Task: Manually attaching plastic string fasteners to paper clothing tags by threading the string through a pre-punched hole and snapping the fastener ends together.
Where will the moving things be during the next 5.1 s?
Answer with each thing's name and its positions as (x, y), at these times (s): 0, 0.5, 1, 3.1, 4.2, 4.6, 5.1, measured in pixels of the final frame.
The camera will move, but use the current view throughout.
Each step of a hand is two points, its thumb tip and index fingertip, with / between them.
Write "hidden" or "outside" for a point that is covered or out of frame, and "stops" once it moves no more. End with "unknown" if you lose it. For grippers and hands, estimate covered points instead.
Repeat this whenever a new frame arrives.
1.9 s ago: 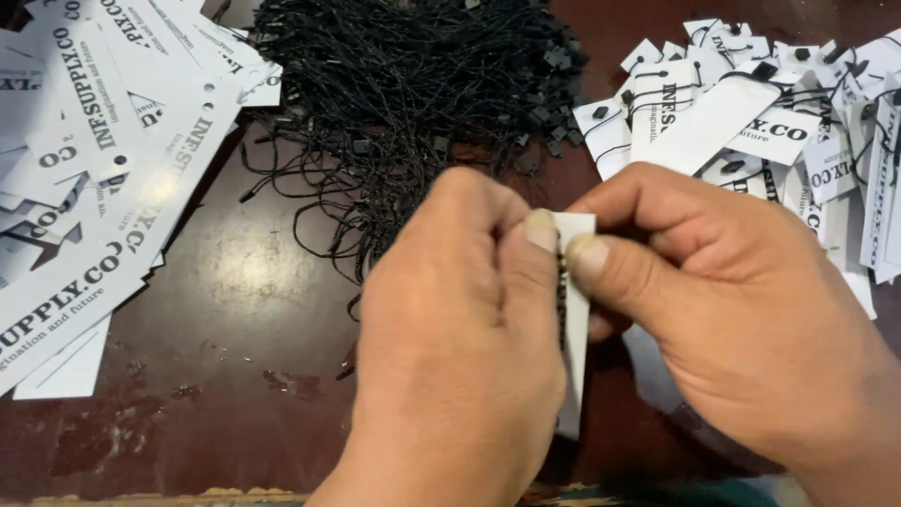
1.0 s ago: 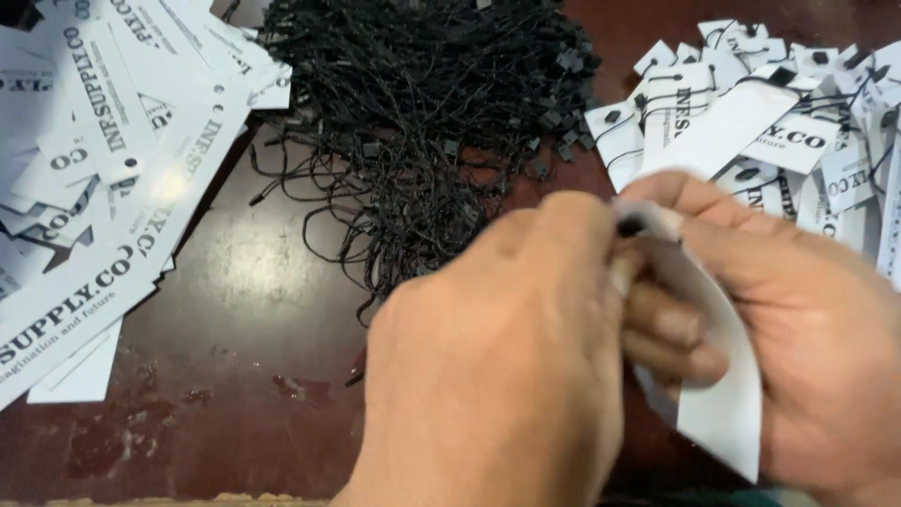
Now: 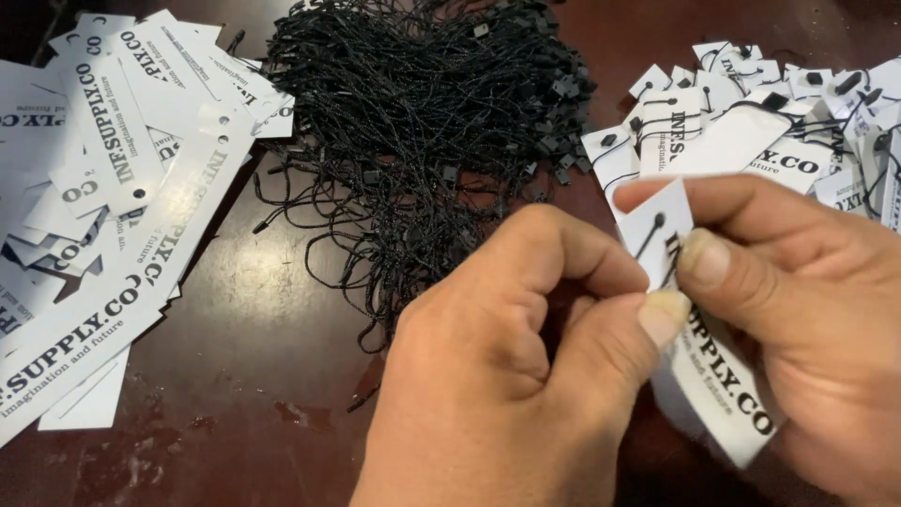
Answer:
white printed paper tag: (700, 331) (677, 368) (644, 360) hidden hidden hidden hidden
black string fastener: (655, 242) (627, 312) (608, 268) hidden hidden hidden hidden
black string fastener: hidden hidden hidden hidden (412, 380) (422, 359) (626, 202)
left hand: (635, 274)/(609, 283) (607, 253)/(594, 259) (590, 253)/(597, 223) (262, 202)/(269, 206) (306, 232)/(303, 233) (302, 226)/(277, 223) (543, 271)/(550, 295)
right hand: (686, 240)/(668, 205) (672, 300)/(606, 285) (628, 257)/(625, 285) (851, 98)/(847, 48) (442, 363)/(394, 328) (442, 337)/(438, 330) (713, 170)/(718, 114)

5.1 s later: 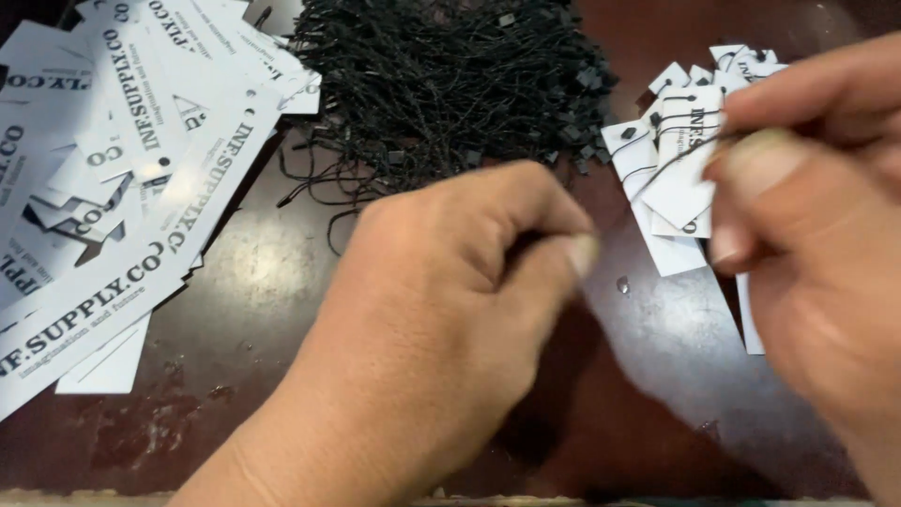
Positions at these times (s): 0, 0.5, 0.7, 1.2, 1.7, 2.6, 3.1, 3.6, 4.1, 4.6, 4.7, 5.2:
white printed paper tag: (73, 317) (73, 317) (73, 317) (73, 317) (73, 317) (73, 317) (73, 317) (117, 265) (57, 142) (501, 298) (477, 299) (527, 315)
black string fastener: (655, 183) (669, 131) (612, 162) (545, 283) (543, 296) (552, 275) (531, 238) (526, 253) (524, 270) (593, 234) (608, 227) (588, 224)
left hand: (575, 244)/(580, 269) (500, 154)/(520, 207) (372, 140)/(389, 183) (538, 235)/(541, 294) (552, 209)/(490, 318) (546, 232)/(464, 332) (445, 219)/(413, 271) (194, 251)/(138, 222) outside/(22, 148) (388, 235)/(340, 176) (417, 256)/(367, 204) (450, 286)/(457, 243)
right hand: (737, 158)/(745, 103) (853, 140)/(839, 92) (841, 196)/(833, 172) (557, 294)/(483, 211) (518, 292)/(501, 233) (527, 292)/(535, 273) (547, 255)/(547, 251) (540, 268)/(540, 262) (538, 280)/(538, 271) (591, 244)/(585, 249) (602, 236)/(598, 242) (598, 222)/(611, 222)

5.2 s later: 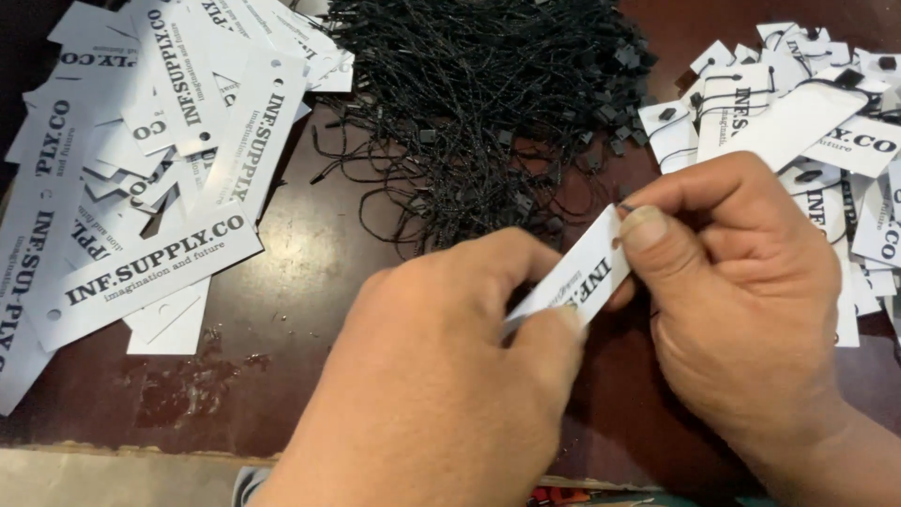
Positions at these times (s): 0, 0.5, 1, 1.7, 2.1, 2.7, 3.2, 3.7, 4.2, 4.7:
white printed paper tag: (566, 289) (596, 255) (603, 263) (767, 339) (803, 302) (691, 242) (797, 259) (745, 261) (747, 255) (704, 250)
black string fastener: (622, 206) hidden hidden hidden hidden (557, 198) (656, 195) (681, 214) (675, 226) (671, 198)
left hand: (480, 264)/(489, 221) (574, 309)/(606, 197) (594, 302)/(612, 207) (605, 245)/(595, 262) (611, 233)/(569, 253) (524, 155)/(518, 171) (549, 200)/(531, 215) (654, 253)/(626, 272) (639, 261)/(625, 269) (648, 261)/(630, 268)
right hand: (633, 204)/(646, 204) (611, 227)/(622, 243) (610, 227)/(619, 240) (640, 246)/(616, 265) (659, 245)/(650, 274) (642, 255)/(604, 250) (723, 197)/(703, 158) (690, 211)/(646, 209) (670, 248)/(627, 192) (689, 221)/(647, 182)

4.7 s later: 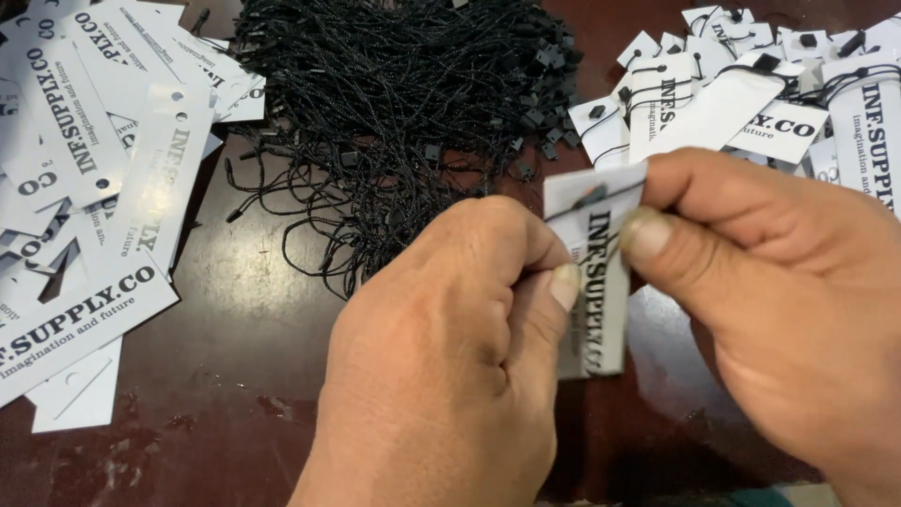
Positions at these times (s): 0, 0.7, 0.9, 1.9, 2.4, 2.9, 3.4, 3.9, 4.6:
white printed paper tag: (594, 275) (601, 282) (590, 307) (621, 272) (700, 141) (763, 38) stops
black string fastener: (591, 204) (571, 230) (549, 249) (568, 234) (634, 137) (714, 21) stops
left hand: (565, 276)/(545, 287) (516, 277)/(511, 283) (525, 271)/(509, 281) (554, 256)/(538, 225) (460, 264)/(473, 243) (373, 298)/(384, 276) (323, 316)/(319, 292) (368, 321)/(351, 291) (479, 301)/(469, 244)
right hand: (608, 227)/(567, 189) (599, 229)/(575, 203) (580, 249)/(558, 222) (637, 208)/(643, 161) unknown

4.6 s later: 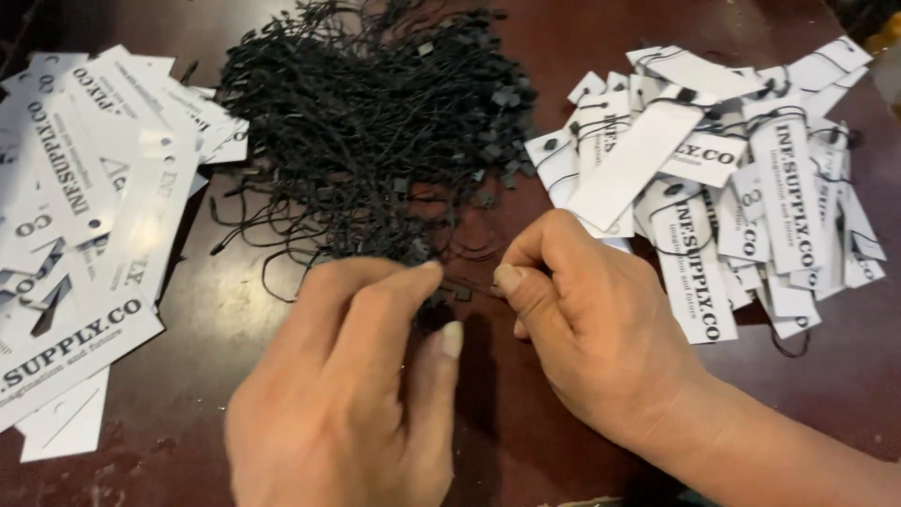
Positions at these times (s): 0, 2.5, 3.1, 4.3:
white printed paper tag: (63, 355) (63, 355) (63, 355) (357, 263)
black string fastener: (476, 289) (629, 282) (494, 358) (521, 314)
left hand: (443, 317)/(432, 266) (434, 255)/(453, 248) (432, 211)/(395, 247) (354, 224)/(343, 243)
right hand: (511, 270)/(517, 282) (850, 378)/(786, 288) (532, 340)/(519, 299) (518, 297)/(517, 298)

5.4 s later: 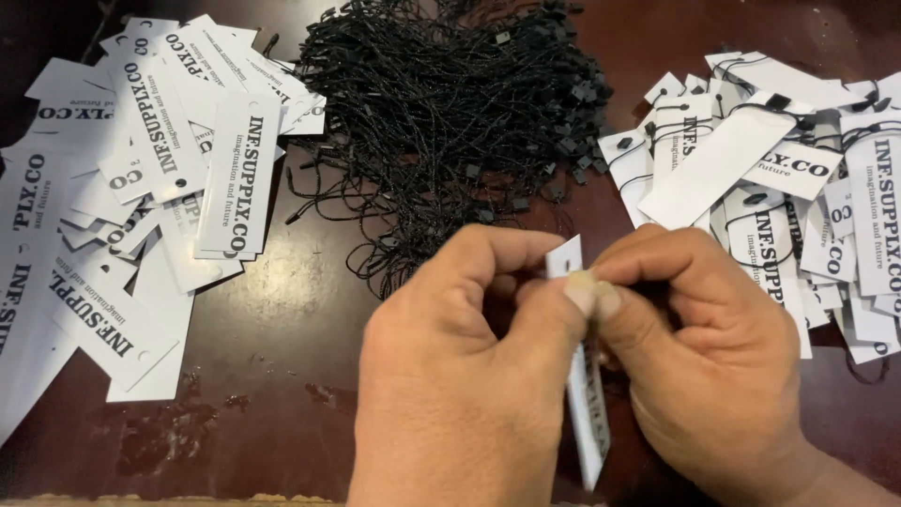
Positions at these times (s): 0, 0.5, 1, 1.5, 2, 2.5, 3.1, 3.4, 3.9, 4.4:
white printed paper tag: (581, 366) (587, 294) (598, 377) (683, 387) (679, 338) (591, 375) (602, 358) (701, 281) (700, 263) (656, 254)
black string fastener: (591, 275) (593, 290) (571, 264) (546, 236) (519, 205) (499, 235) (472, 274) (591, 258) (679, 186) (625, 212)
left hand: (596, 306)/(593, 283) (603, 330)/(599, 269) (588, 294)/(588, 301) (588, 285)/(554, 312) (441, 171)/(445, 202) (540, 274)/(531, 318) (463, 238)/(460, 284) (530, 252)/(532, 259) (621, 239)/(624, 258) (605, 234)/(632, 216)
right hand: (608, 286)/(617, 279) (594, 286)/(616, 273) (601, 291)/(599, 295) (642, 271)/(573, 301) (667, 269)/(666, 252) (686, 252)/(669, 237) (587, 388)/(580, 328) (665, 312)/(633, 262) (700, 213)/(663, 200) (659, 255)/(602, 201)

